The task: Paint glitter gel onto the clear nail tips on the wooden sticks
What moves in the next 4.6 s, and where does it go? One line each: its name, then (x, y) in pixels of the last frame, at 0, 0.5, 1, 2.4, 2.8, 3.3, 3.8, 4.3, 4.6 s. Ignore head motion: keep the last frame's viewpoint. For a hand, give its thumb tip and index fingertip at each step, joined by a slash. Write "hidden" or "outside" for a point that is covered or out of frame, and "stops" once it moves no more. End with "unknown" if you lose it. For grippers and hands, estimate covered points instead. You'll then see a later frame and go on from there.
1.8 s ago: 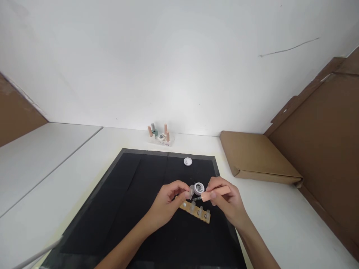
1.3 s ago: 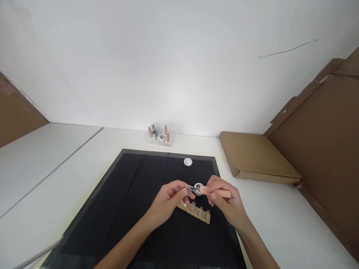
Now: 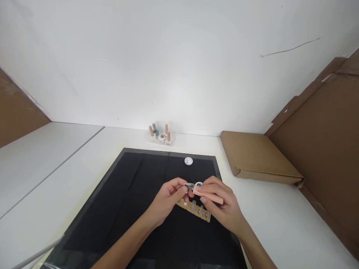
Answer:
peach-handled gel brush: (206, 195) (211, 194) (213, 193) (206, 197) (211, 196) (206, 197) (204, 196) (208, 198) (209, 197)
right hand: (202, 195)/(196, 193) (206, 193)/(203, 192) (209, 189)/(206, 193) (202, 195)/(196, 194) (207, 192)/(203, 196) (202, 195)/(196, 194) (201, 196)/(194, 193) (204, 195)/(198, 197) (205, 194)/(199, 195)

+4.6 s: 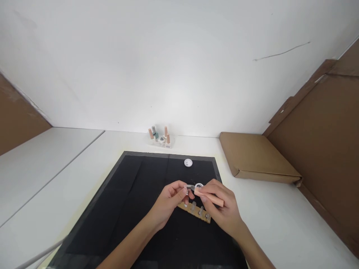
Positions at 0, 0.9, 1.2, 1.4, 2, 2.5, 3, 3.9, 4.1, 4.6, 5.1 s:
peach-handled gel brush: (207, 197) (210, 201) (208, 198) (214, 200) (209, 200) (207, 201) (214, 201) (209, 207) (213, 196) (210, 205) (213, 201)
clear nail tip on metal peg: (189, 188) (189, 187) (189, 187) (188, 187) (188, 189) (188, 192) (187, 197) (191, 199) stops
left hand: (190, 187)/(191, 195) (190, 186)/(190, 194) (189, 185)/(190, 194) (189, 186)/(189, 193) (189, 186)/(189, 193) (192, 192)/(190, 195) stops
right hand: (204, 194)/(198, 195) (206, 196)/(201, 202) (205, 196)/(199, 199) (209, 195)/(204, 200) (207, 199)/(201, 200) (204, 201)/(198, 199) (209, 200)/(204, 201) (204, 206)/(201, 212) (207, 193)/(205, 196) (204, 204)/(203, 210) (207, 200)/(207, 205)

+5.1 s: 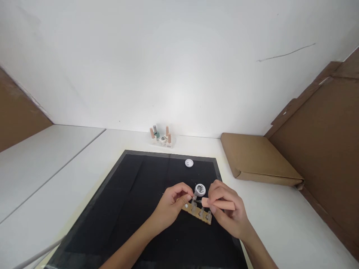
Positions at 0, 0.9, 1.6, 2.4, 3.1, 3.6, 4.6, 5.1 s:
peach-handled gel brush: (216, 203) (214, 199) (218, 194) (210, 204) (215, 196) (214, 202) (210, 210) (213, 207)
right hand: (210, 202)/(210, 207) (209, 197)/(208, 202) (213, 191)/(213, 198) (204, 203)/(204, 211) (210, 193)/(208, 199) (208, 200)/(207, 205) (207, 207)/(204, 211) (209, 203)/(207, 210)

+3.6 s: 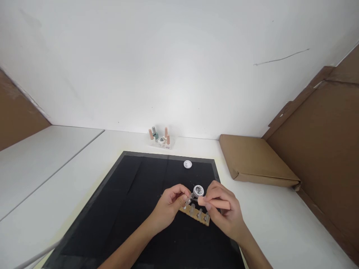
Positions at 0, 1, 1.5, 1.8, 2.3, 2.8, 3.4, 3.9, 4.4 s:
peach-handled gel brush: (211, 203) (207, 211) (211, 208) (206, 210) (207, 208) (211, 207) (220, 203) (221, 201) (220, 199)
clear nail tip on metal peg: (190, 198) (190, 199) (191, 199) (190, 198) (191, 196) (191, 197) (191, 203) stops
left hand: (192, 195)/(189, 200) (193, 197)/(189, 203) (195, 198)/(191, 203) (196, 198)/(191, 202) (196, 196)/(192, 201) (194, 196)/(191, 202) (196, 201)/(192, 205) stops
right hand: (205, 201)/(205, 206) (205, 208)/(202, 212) (206, 204)/(204, 211) (204, 207)/(200, 212) (204, 206)/(200, 210) (208, 203)/(205, 209) (213, 198)/(214, 209) (216, 195)/(215, 207) (215, 191)/(213, 202)

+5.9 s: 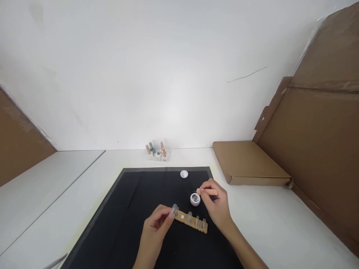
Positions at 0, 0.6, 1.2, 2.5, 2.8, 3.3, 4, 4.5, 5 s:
clear nail tip on metal peg: (174, 210) (183, 215) (185, 214) (182, 215) stops
clear nail tip on metal peg: (190, 217) (190, 217) (190, 217) (190, 217) (190, 217) (190, 217) (190, 217) (190, 218) (192, 225)
left hand: (176, 212)/(178, 216) (185, 215)/(187, 217) (183, 216)/(187, 214) (178, 218)/(185, 214) (178, 218)/(185, 216) (180, 219)/(181, 215) (186, 227)/(188, 216) (186, 225)/(190, 217) (185, 227)/(191, 224)
right hand: (202, 188)/(202, 195) (200, 188)/(201, 196) (200, 187)/(200, 196) (198, 189)/(198, 198) stops

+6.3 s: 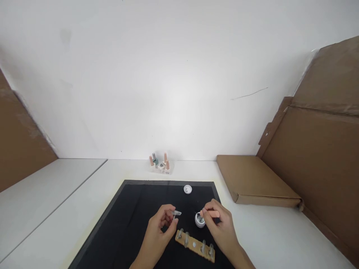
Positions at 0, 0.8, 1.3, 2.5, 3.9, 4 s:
peach-handled gel brush: (209, 214) (208, 202) (204, 207) (196, 219) (197, 226) (196, 225)
clear nail tip on metal peg: (177, 214) (171, 213) (169, 209) (169, 221) (169, 214) (169, 214)
small white jar of glitter gel: (200, 220) (200, 220) (200, 220) (185, 226) (182, 228) (182, 227)
left hand: (175, 217)/(175, 211) (176, 215)/(175, 214) (176, 214)/(175, 207) (171, 229)/(176, 233) (169, 219)/(173, 224) (169, 219)/(174, 225)
right hand: (205, 208)/(205, 219) (203, 200)/(200, 200) (206, 229)/(199, 213) (189, 233)/(185, 223) (194, 226)/(186, 224) (193, 225)/(186, 222)

